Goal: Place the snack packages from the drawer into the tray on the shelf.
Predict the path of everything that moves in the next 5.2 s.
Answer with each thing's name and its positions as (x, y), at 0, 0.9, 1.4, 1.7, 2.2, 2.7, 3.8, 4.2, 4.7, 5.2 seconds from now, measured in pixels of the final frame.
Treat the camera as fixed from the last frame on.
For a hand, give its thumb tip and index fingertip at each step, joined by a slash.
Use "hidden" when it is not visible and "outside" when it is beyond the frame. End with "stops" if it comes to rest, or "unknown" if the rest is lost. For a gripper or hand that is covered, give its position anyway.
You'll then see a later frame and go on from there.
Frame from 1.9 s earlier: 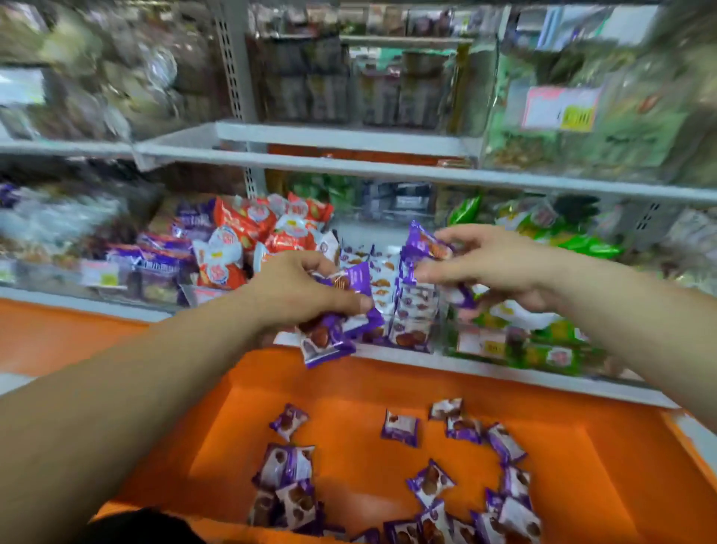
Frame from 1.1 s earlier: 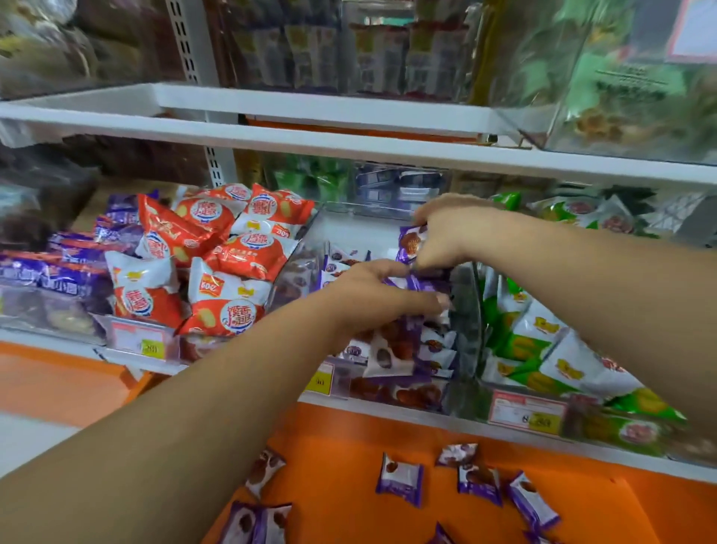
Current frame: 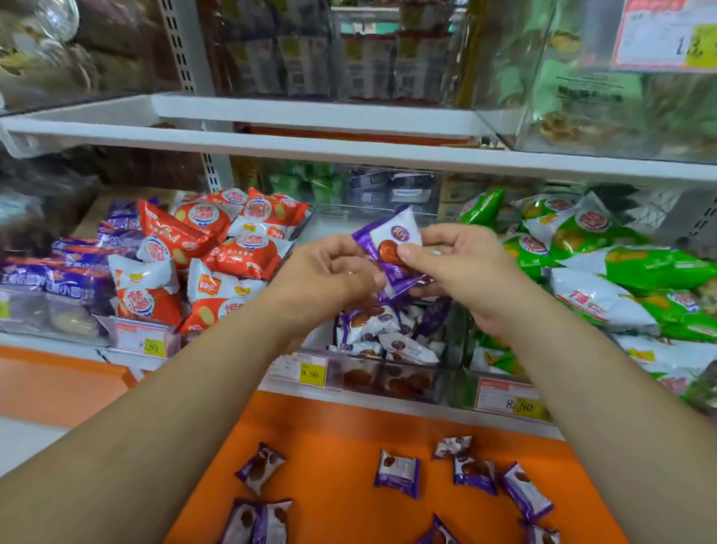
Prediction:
purple and white snack packet: (390, 241) (380, 238) (374, 274) (385, 271) (379, 242) (364, 248) hidden hidden hidden hidden
purple and white snack packet: hidden (346, 280) (363, 240) (371, 234) (343, 246) (288, 229) (312, 273) (319, 295) (311, 308) (320, 318)
left hand: (378, 285)/(377, 265) (333, 247)/(336, 259) (350, 243)/(337, 241) (375, 266)/(360, 260) (360, 273)/(322, 202) (316, 226)/(275, 218) (305, 265)/(309, 253) (313, 277)/(323, 272) (316, 293)/(321, 282) (321, 320)/(329, 302)
right hand: (401, 251)/(399, 247) (386, 250)/(389, 247) (371, 251)/(381, 247) (378, 244)/(381, 237) (384, 256)/(380, 238) (370, 265)/(363, 245) (320, 283)/(332, 278) (351, 282)/(332, 284) (341, 291)/(340, 289) (369, 270)/(356, 271)

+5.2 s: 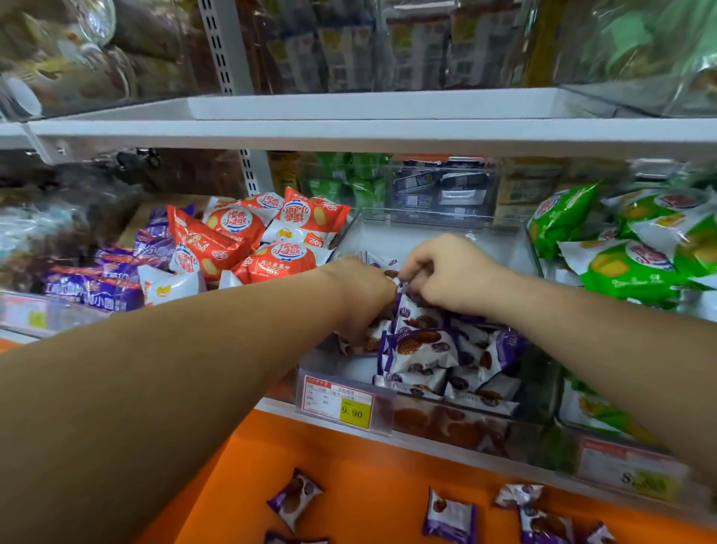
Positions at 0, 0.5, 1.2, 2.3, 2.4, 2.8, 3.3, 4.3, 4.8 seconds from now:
purple and white snack packet: (364, 339) (377, 324) hidden hidden hidden hidden hidden hidden hidden
purple and white snack packet: (420, 350) (420, 350) (435, 345) (391, 275) (395, 269) (368, 302) (379, 330) hidden hidden
purple and white snack packet: (417, 314) (417, 314) (420, 290) (452, 266) (450, 265) (456, 276) (440, 290) (417, 287) (366, 269)
left hand: (365, 342)/(374, 321) (372, 329)/(385, 299) (421, 368)/(400, 343) (383, 261)/(393, 247) (397, 269)/(395, 246) (354, 306)/(386, 280) (364, 325)/(397, 310) (431, 325)/(421, 252) (361, 272)/(368, 266)
right hand: (422, 284)/(406, 285) (447, 284)/(441, 282) (417, 305)/(427, 278) (427, 278)/(436, 237) (433, 279)/(434, 238) (454, 285)/(477, 233) (435, 295)/(451, 243) (406, 287)/(429, 265) (387, 287)/(383, 269)

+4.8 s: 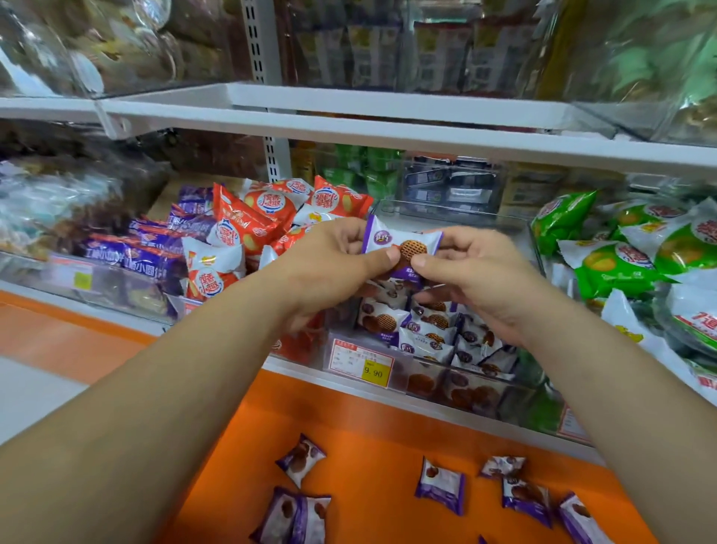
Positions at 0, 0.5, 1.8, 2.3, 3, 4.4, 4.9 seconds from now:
purple and white snack packet: (401, 249) (376, 305) hidden hidden hidden hidden hidden
purple and white snack packet: hidden hidden (499, 327) (426, 268) (419, 248) (435, 539) outside
left hand: (393, 252)/(397, 249) (340, 255)/(368, 253) (425, 309)/(442, 304) (399, 250)/(408, 257) (402, 251)/(408, 258) outside/(437, 517) outside/(450, 507)
right hand: (413, 268)/(409, 252) (385, 310)/(392, 290) (509, 336)/(481, 320) (448, 285)/(427, 253) (404, 287)/(409, 291) outside outside

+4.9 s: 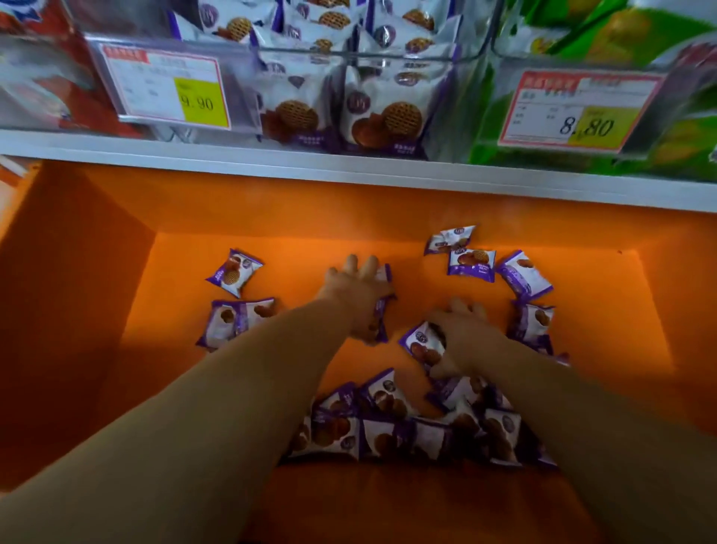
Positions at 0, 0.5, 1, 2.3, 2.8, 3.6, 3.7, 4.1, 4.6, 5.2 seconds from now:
purple and white snack packet: (379, 322) (341, 335) hidden outside stops
purple and white snack packet: (382, 280) (356, 309) hidden outside outside hidden hidden hidden hidden hidden
purple and white snack packet: (423, 343) (394, 356) hidden hidden hidden outside outside outside outside outside
purple and white snack packet: (457, 389) (438, 349) hidden outside outside hidden hidden hidden hidden hidden
left hand: (379, 345)/(394, 285) (349, 351)/(354, 314) unknown
right hand: (432, 375)/(424, 313) (421, 352)/(427, 313) unknown

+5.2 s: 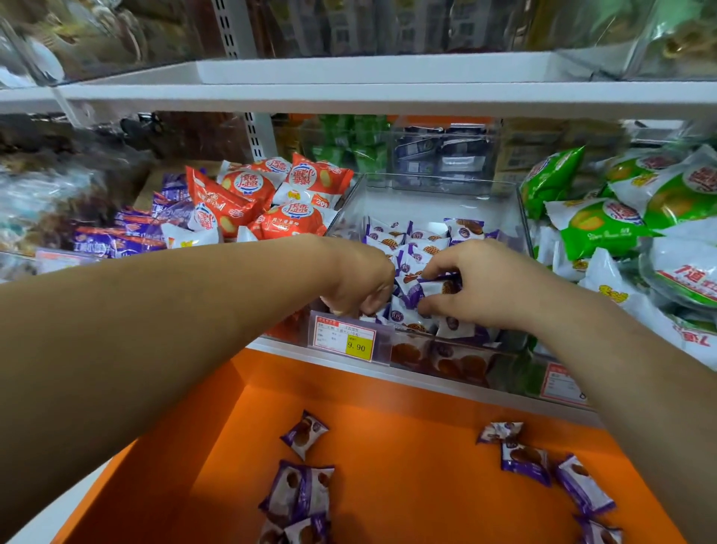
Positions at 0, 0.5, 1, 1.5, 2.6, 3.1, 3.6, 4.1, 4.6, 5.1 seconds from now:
purple and white snack packet: hidden hidden hidden (454, 311) (434, 283) (418, 242) (407, 219) (430, 191) (420, 214) (424, 199)
purple and white snack packet: hidden hidden hidden hidden (470, 270) (465, 229) (478, 215) (482, 210) (470, 194) (491, 166)
left hand: (344, 303)/(359, 311) (354, 314)/(358, 304) (358, 312)/(363, 305) (376, 235)/(396, 237) (421, 276)/(418, 271) (404, 218)/(413, 227) (413, 225)/(411, 218) (429, 197)/(423, 181) (421, 214)/(410, 202) (487, 220)/(442, 233)
right hand: (411, 305)/(418, 278) (395, 321)/(386, 321) (401, 324)/(400, 315) (442, 288)/(439, 268) (477, 298)/(486, 284) (439, 253)/(452, 197) (473, 230)/(480, 200) (469, 201)/(470, 187) (479, 191)/(472, 178) (493, 163)/(497, 171)

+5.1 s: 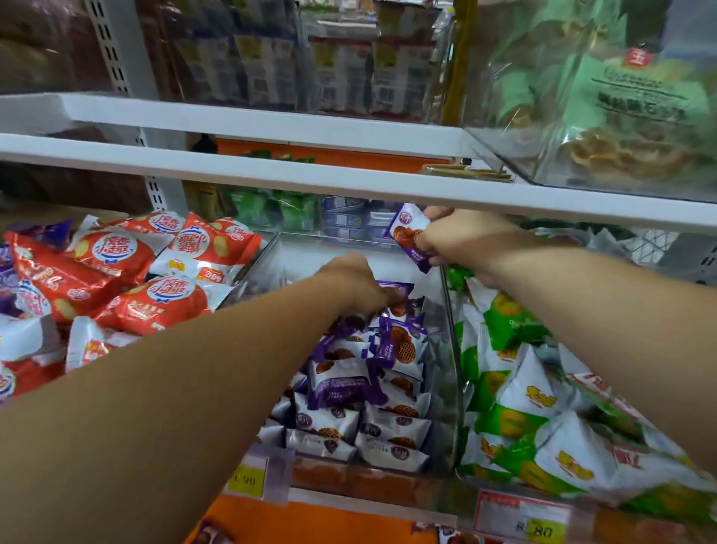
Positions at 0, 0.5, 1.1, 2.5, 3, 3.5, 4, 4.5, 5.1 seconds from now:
purple and white snack packet: (338, 270) (344, 253) (355, 269) hidden hidden hidden hidden hidden hidden
purple and white snack packet: (410, 234) (392, 262) (397, 291) (388, 297) (398, 305) hidden hidden hidden hidden
purple and white snack packet: hidden (325, 328) (325, 328) (330, 328) (363, 293) (400, 304) (397, 298) (391, 294) hidden
purple and white snack packet: (399, 347) (399, 347) (399, 347) (399, 347) (399, 347) (399, 347) (409, 348) (359, 329) (365, 299)
left hand: (409, 292)/(363, 304) (346, 256)/(332, 257) (342, 266)/(344, 262) (330, 340)/(315, 317) (352, 293)/(356, 278) (394, 306)/(404, 295) (425, 350)/(378, 339) (357, 331)/(338, 324) (344, 304)/(347, 305)
right hand: (411, 233)/(416, 239) (410, 253)/(406, 249) (407, 270)/(409, 266) (385, 299)/(382, 277) (388, 304)/(388, 283) (411, 311)/(413, 292) (402, 300)/(401, 284) (399, 305)/(398, 293) (354, 272)/(376, 298)

